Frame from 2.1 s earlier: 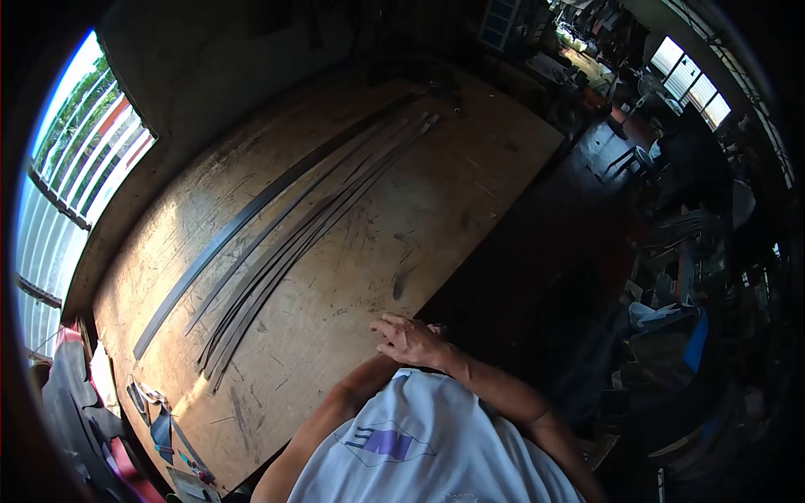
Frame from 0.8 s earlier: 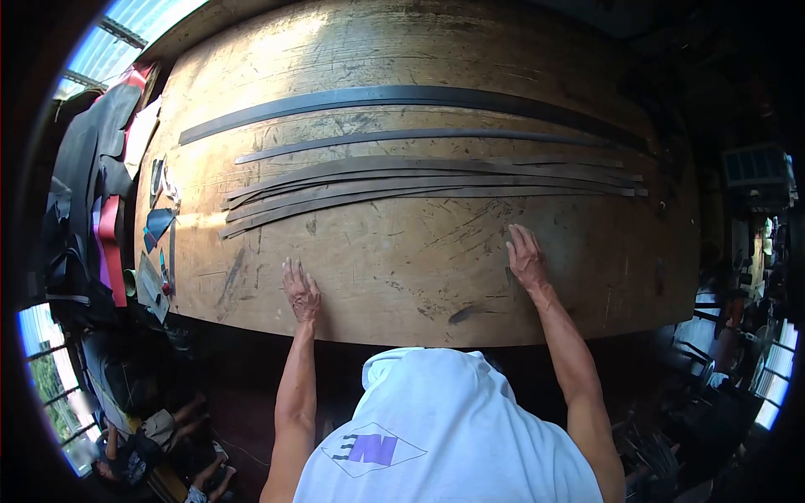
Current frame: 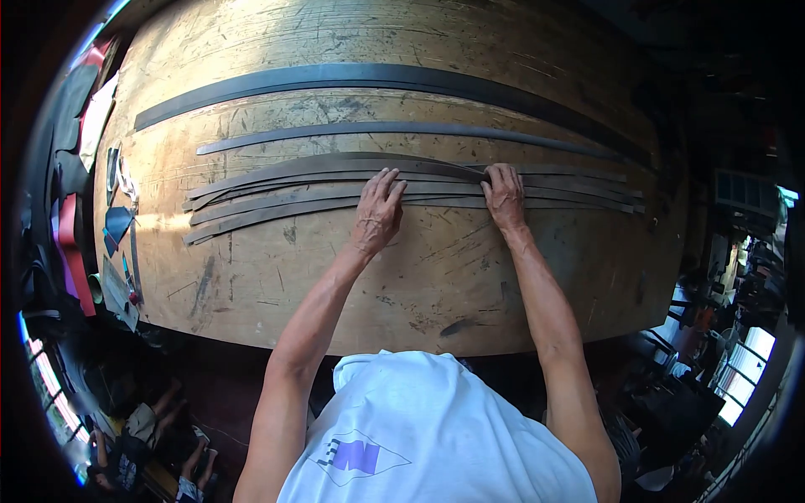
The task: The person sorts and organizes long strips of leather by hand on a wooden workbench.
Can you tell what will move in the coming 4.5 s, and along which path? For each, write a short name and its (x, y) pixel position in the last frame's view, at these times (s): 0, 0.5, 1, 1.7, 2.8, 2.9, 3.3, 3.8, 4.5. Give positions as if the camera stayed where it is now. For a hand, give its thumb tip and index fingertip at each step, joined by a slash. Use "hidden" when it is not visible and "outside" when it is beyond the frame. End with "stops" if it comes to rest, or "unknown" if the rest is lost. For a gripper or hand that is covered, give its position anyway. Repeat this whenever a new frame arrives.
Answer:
bundle of brown leather strips: (421, 184) (434, 181) (420, 189) (411, 192) (410, 190) (410, 195) (410, 196) (406, 203) (410, 208)
left hand: (395, 204)/(403, 181) (384, 176)/(396, 160) (251, 220)/(250, 216) (268, 230)/(261, 211) (360, 205)/(365, 184) (363, 207)/(369, 187) (360, 225)/(366, 205) (363, 219)/(368, 192) (366, 219)/(374, 192)
right hand: (485, 183)/(489, 172) (497, 183)/(498, 177) (503, 211)/(505, 204) (485, 201)/(487, 185) (491, 200)/(489, 191) (491, 215)/(489, 206) (488, 201)/(487, 191) (489, 205)/(486, 190) (486, 217)/(484, 196)

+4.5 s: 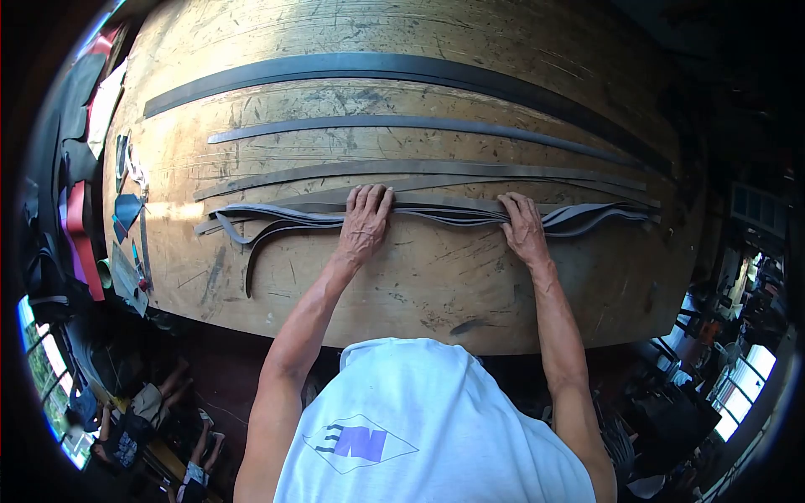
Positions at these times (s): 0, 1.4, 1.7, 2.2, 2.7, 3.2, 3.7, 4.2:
bundle of brown leather strips: (428, 207) (418, 190) (417, 186) (423, 202) (389, 204) (415, 206) (465, 226) (455, 276)
left hand: (382, 217)/(391, 190) (358, 211)/(362, 191) (370, 207)/(379, 176) (374, 229)/(378, 199) (316, 221)/(291, 191) (296, 234)/(276, 202) (352, 239)/(355, 224) (361, 252)/(364, 237)
right hand: (504, 220)/(504, 200) (502, 186)/(498, 173) (502, 188)/(497, 176) (502, 191)/(489, 170) (506, 217)/(497, 200) (510, 224)/(503, 197) (534, 230)/(540, 202) (522, 310)/(534, 302)

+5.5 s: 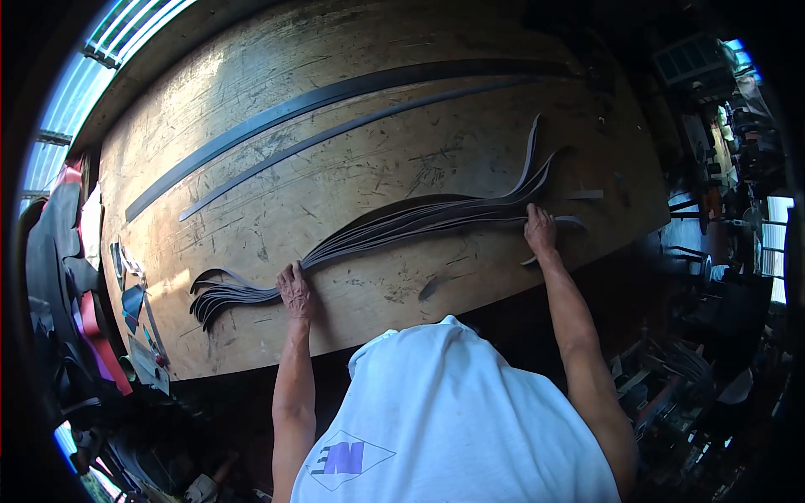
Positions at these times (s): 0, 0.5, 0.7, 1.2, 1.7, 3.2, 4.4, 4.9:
bundle of brown leather strips: (405, 221) (409, 223) (404, 222) (401, 223) (401, 225) (407, 233) (375, 223) (379, 219)
left hand: (300, 278)/(296, 260) (301, 276)/(296, 260) (301, 278)/(295, 261) (301, 278)/(295, 261) (301, 279)/(295, 260) (302, 276)/(297, 262) (280, 290)/(273, 277) (280, 290)/(273, 278)
right hand: (529, 219)/(530, 210) (484, 234)/(484, 202) (470, 237)/(474, 206) (432, 248)/(424, 230) (454, 236)/(450, 228) (483, 247)/(483, 202) (411, 220)/(401, 208) (416, 216)/(409, 203)

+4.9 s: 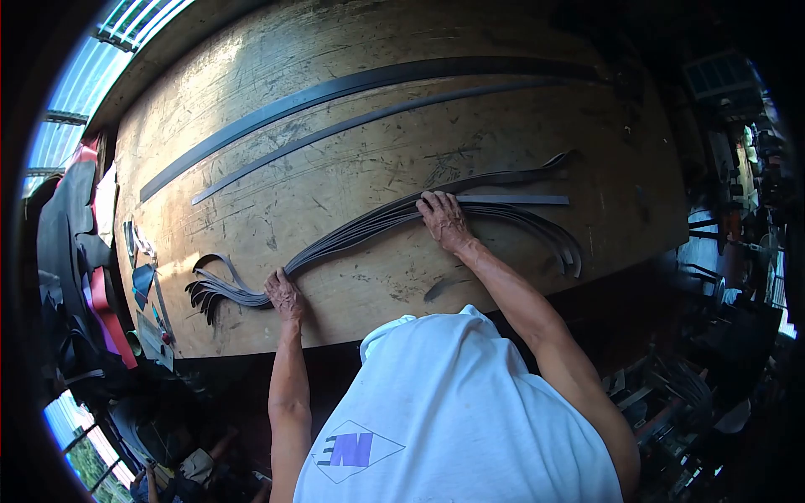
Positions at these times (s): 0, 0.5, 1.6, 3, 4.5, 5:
bundle of brown leather strips: (390, 216) (394, 217) (412, 224) (434, 228) (347, 258) (344, 255)
left hand: (287, 279)/(281, 267) (287, 279)/(280, 268) (287, 278)/(279, 266) (315, 278)/(311, 263) (277, 301)/(260, 300) (269, 290)/(257, 288)
right hand: (428, 216)/(421, 203) (508, 200)/(518, 190) (542, 210)/(556, 199) (452, 223)/(442, 215) (314, 276)/(288, 268) (321, 279)/(302, 270)

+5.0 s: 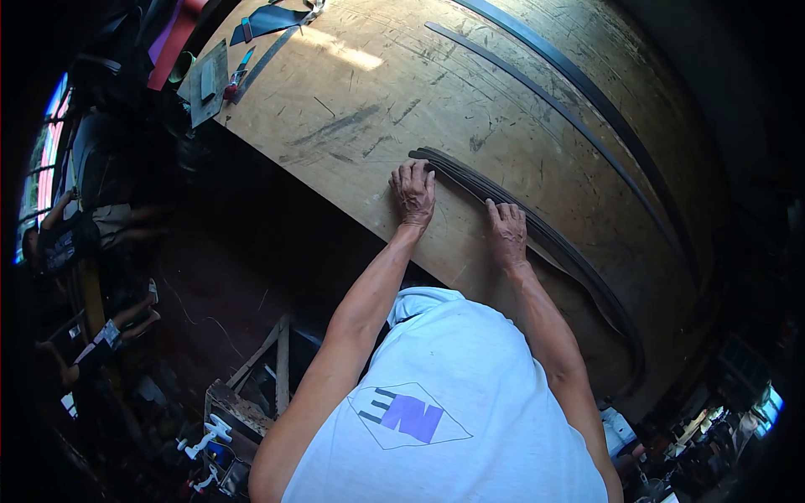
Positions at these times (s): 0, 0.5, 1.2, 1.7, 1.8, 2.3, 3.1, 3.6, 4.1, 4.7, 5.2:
bundle of brown leather strips: (543, 235) (543, 233) (538, 228) (532, 224) (531, 222) (533, 223) (541, 227) (547, 230) (548, 232) stops
left hand: (431, 173)/(425, 159) (435, 174)/(425, 159) (438, 174)/(428, 157) (437, 174)/(428, 157) (436, 174)/(428, 157) (433, 169)/(427, 161) (446, 184)/(448, 174) (461, 184)/(458, 173) (463, 185)/(459, 177) (458, 179)/(454, 170) (445, 188)/(445, 179)
right hand: (495, 222)/(490, 198) (500, 221)/(490, 194) (488, 209)/(483, 188) (480, 204)/(477, 195) (479, 200)/(477, 192) (480, 198)/(479, 180) (498, 210)/(496, 198) (506, 211)/(504, 198) (504, 213)/(506, 196) (498, 209)/(503, 191) (493, 211)/(492, 196)

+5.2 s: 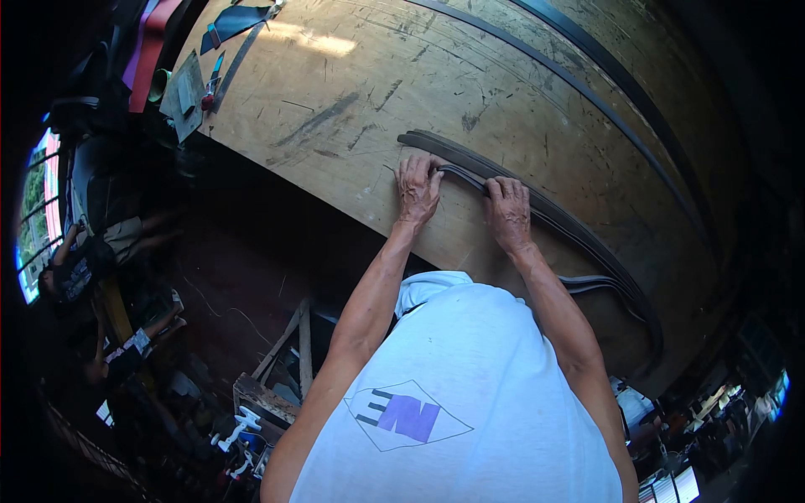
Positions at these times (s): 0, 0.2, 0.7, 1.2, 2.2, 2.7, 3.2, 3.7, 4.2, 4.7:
bundle of brown leather strips: (553, 225) (532, 239) (523, 236) (520, 237) (523, 240) (523, 239) (511, 227) (516, 207) (515, 210) (509, 207)
left hand: (439, 175)/(437, 165) (418, 173)/(416, 163) (418, 173)/(404, 147) (423, 173)/(403, 149) (426, 175)/(407, 153) (428, 177)/(406, 152) (412, 173)/(412, 160) (399, 154)/(398, 142) (396, 162)/(395, 148) (398, 162)/(386, 139)
right hand: (492, 198)/(489, 181) (459, 200)/(450, 176) (445, 192)/(431, 165) (442, 190)/(432, 167) (444, 190)/(435, 172) (442, 183)/(439, 164) (426, 179)/(419, 153) (437, 150)/(435, 135) (440, 168)/(433, 158) (418, 162)/(419, 156)

